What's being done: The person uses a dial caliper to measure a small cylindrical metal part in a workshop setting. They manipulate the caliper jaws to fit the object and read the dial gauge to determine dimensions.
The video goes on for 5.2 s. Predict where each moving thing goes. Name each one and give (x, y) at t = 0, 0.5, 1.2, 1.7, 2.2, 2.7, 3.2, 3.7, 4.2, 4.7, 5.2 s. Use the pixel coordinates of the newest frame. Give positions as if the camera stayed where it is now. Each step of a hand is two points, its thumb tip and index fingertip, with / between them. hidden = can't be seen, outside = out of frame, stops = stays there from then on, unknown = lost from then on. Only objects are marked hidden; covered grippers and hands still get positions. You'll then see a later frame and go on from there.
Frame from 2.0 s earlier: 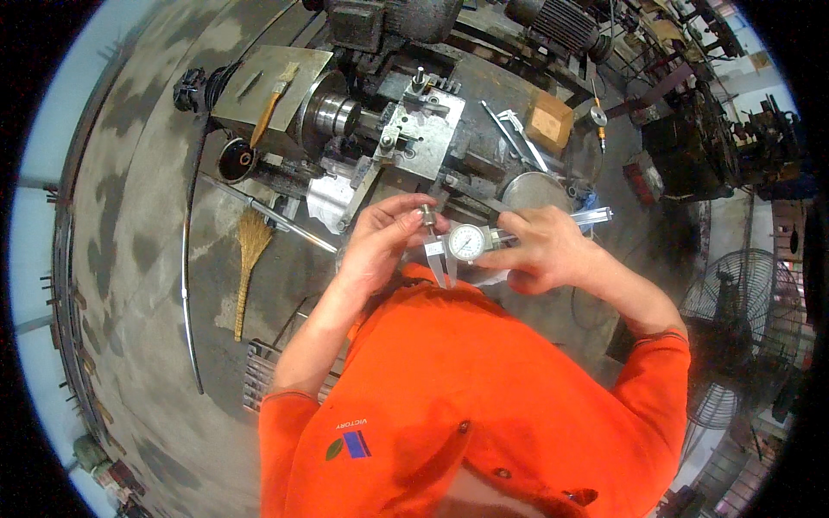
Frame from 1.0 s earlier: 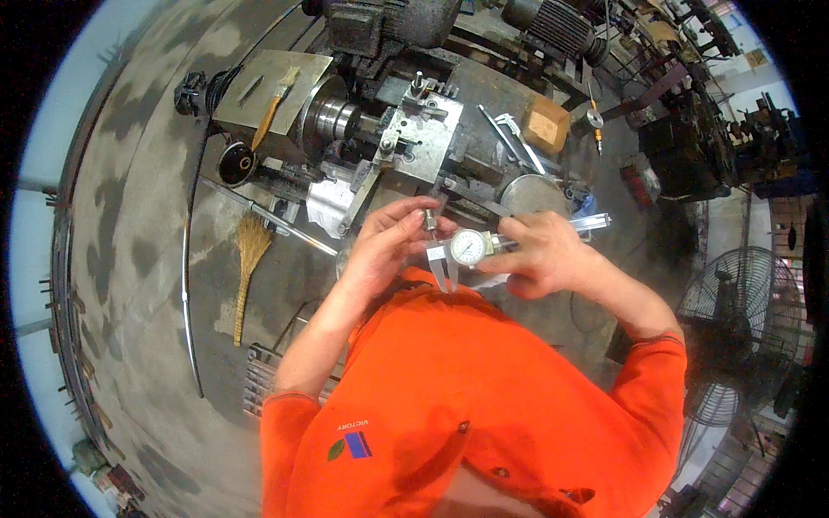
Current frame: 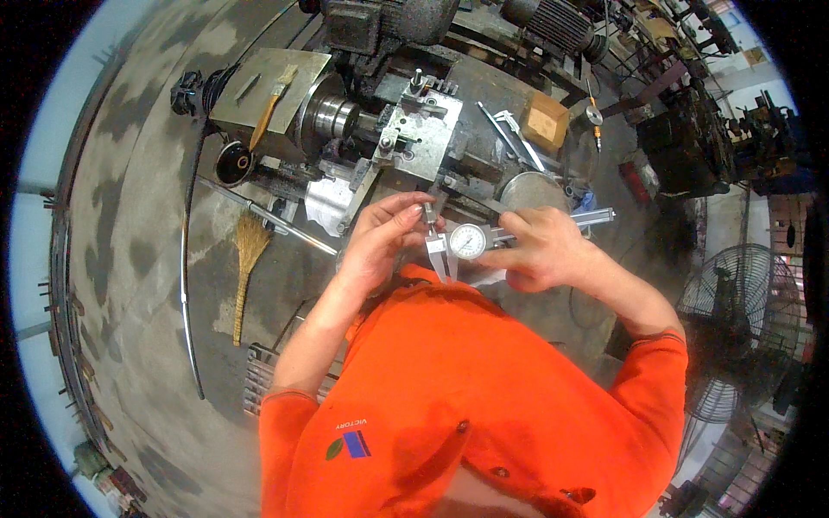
dial caliper: (468, 241) (471, 238) (460, 264) (465, 298) (456, 296) (466, 301) (501, 246) (497, 238) (487, 240) (487, 252) (485, 266)
small cylindrical metal part: (429, 212) (432, 210) (422, 237) (424, 252) (410, 253) (421, 241) (424, 225) (422, 218) (416, 217) (415, 226) (410, 231)
left hand: (415, 207)/(432, 200) (413, 209)/(429, 199) (417, 223)/(428, 220) (426, 234)/(433, 250) (411, 240)/(419, 250) (418, 220)/(428, 235) (413, 208)/(433, 225) (410, 200)/(432, 216) (402, 203)/(425, 217) (404, 208)/(425, 225) (400, 214)/(420, 231)
right hand: (515, 275)/(487, 259) (517, 269)/(488, 256) (487, 306)/(463, 284) (468, 339)/(446, 312) (456, 340)/(438, 312) (495, 346)/(467, 323) (513, 311)/(494, 269) (511, 303)/(491, 264) (506, 304)/(484, 268) (503, 313)/(483, 277) (497, 324)/(481, 289)

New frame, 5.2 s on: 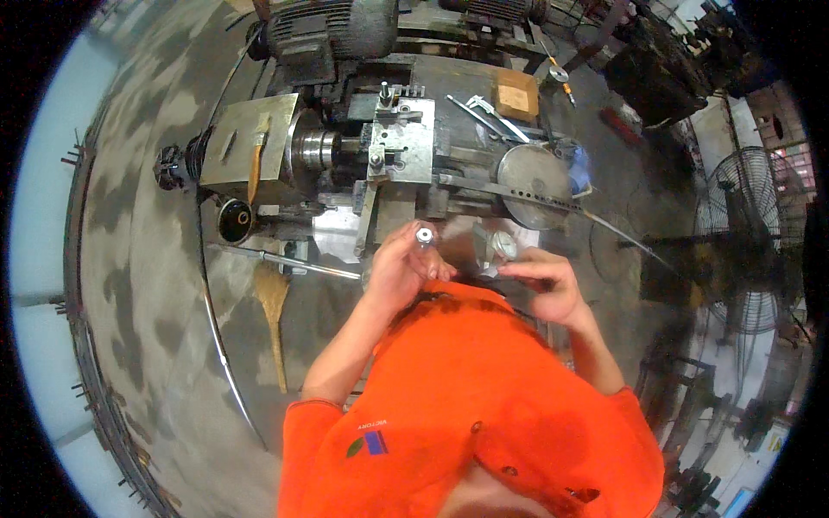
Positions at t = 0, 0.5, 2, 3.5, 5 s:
dial caliper: (503, 246) (524, 238) (523, 91) (539, 82) (522, 88)
small cylindrical metal part: (424, 236) (437, 233) (460, 189) (436, 211) (449, 190)
left hand: (409, 222)/(433, 233) (422, 217)/(444, 228) (447, 183)/(456, 179) (419, 200)/(435, 183) (432, 180)/(443, 168)
right hand: (530, 298)/(505, 270) (549, 290)/(527, 271) (516, 102)/(518, 104) (477, 248)/(449, 220) (511, 104)/(517, 106)

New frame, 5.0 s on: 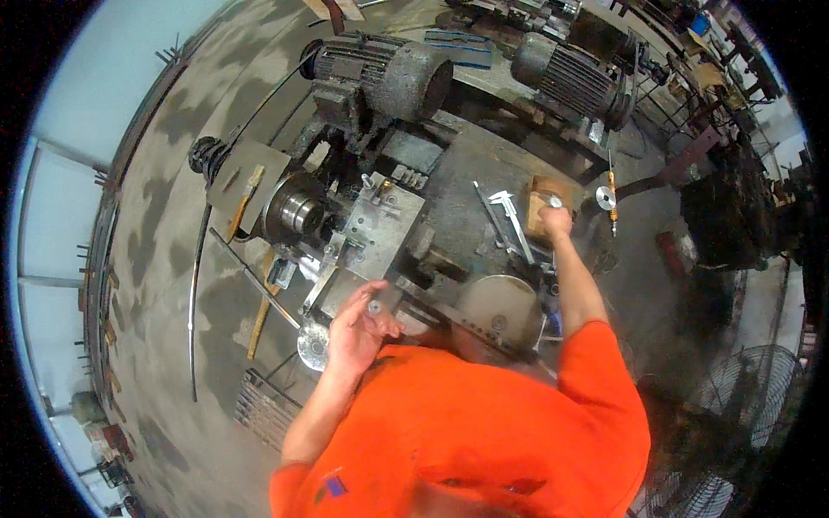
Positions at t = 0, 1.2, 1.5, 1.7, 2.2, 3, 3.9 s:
dial caliper: (554, 202) (384, 295) (354, 300) (352, 299) (342, 303) (397, 284) (485, 252)
small cylindrical metal part: (374, 307) (370, 338) (360, 350) (359, 350) (356, 358) (344, 331) (354, 321)
left hand: (361, 293)/(383, 282) (361, 326)/(388, 310) (354, 336)/(380, 320) (353, 336)/(378, 322) (350, 344)/(378, 327) (335, 314)/(367, 313) (344, 306)/(365, 310)
right hand: (543, 211)/(552, 213) (418, 364)/(411, 358) (405, 372)/(398, 365) (400, 372)/(393, 365) (391, 374)/(385, 366) (426, 364)/(421, 361) (483, 319)/(474, 314)

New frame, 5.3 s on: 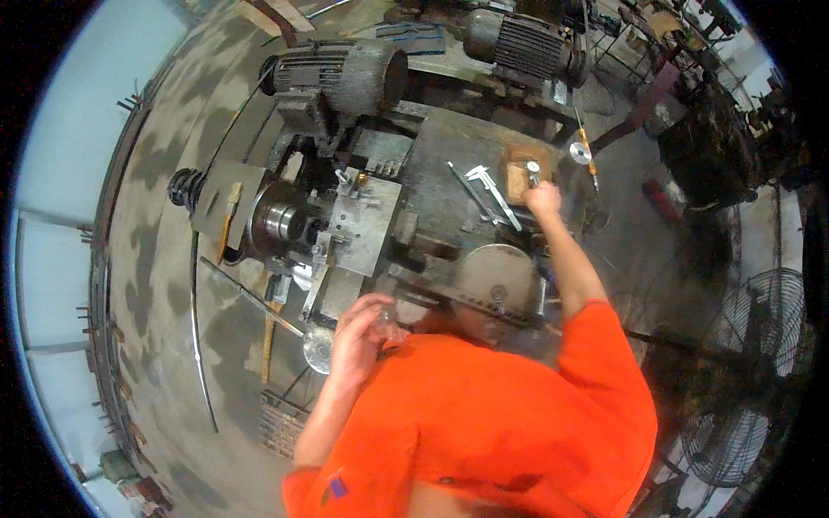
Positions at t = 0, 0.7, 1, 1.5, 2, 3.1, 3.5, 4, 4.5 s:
small cylindrical metal part: (386, 315) (371, 330) (359, 336) (311, 323) (279, 313) (287, 286) (291, 284) (292, 288) (256, 320)
left hand: (374, 309)/(388, 301) (371, 331)/(377, 310) (367, 339)/(372, 317) (288, 319)/(283, 296) (285, 309)/(283, 291) (286, 286)/(289, 272) (290, 290)/(294, 276) (294, 290)/(295, 277) (263, 317)/(259, 308)
right hand: (530, 193)/(538, 189) (395, 360)/(376, 350) (378, 375)/(366, 359) (480, 316)/(481, 305) (504, 290)/(508, 282) (550, 324)/(565, 304) (553, 335)/(576, 317) (550, 344)/(574, 324) (539, 204)/(544, 197)

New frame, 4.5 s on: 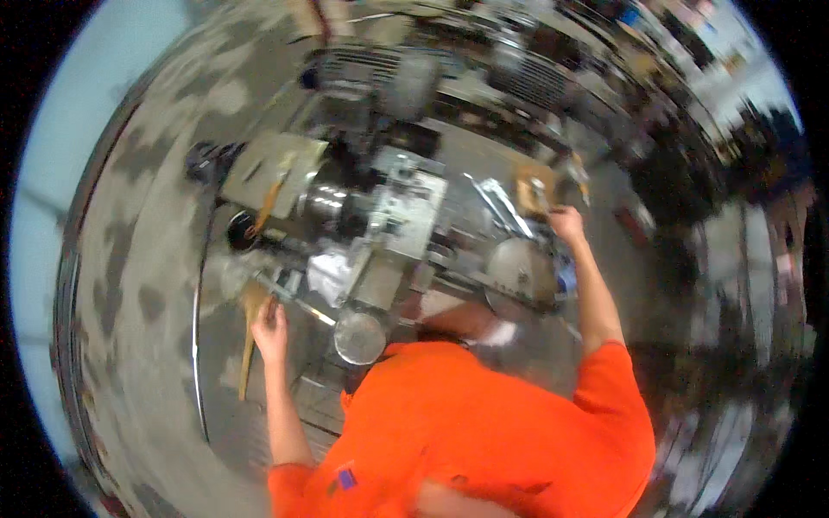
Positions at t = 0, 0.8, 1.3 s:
left hand: (282, 308)/(276, 298) (400, 433)/(400, 435) (368, 447)/(383, 450)
right hand: (550, 215)/(552, 210) (540, 188)/(546, 188) (554, 175)/(542, 171)

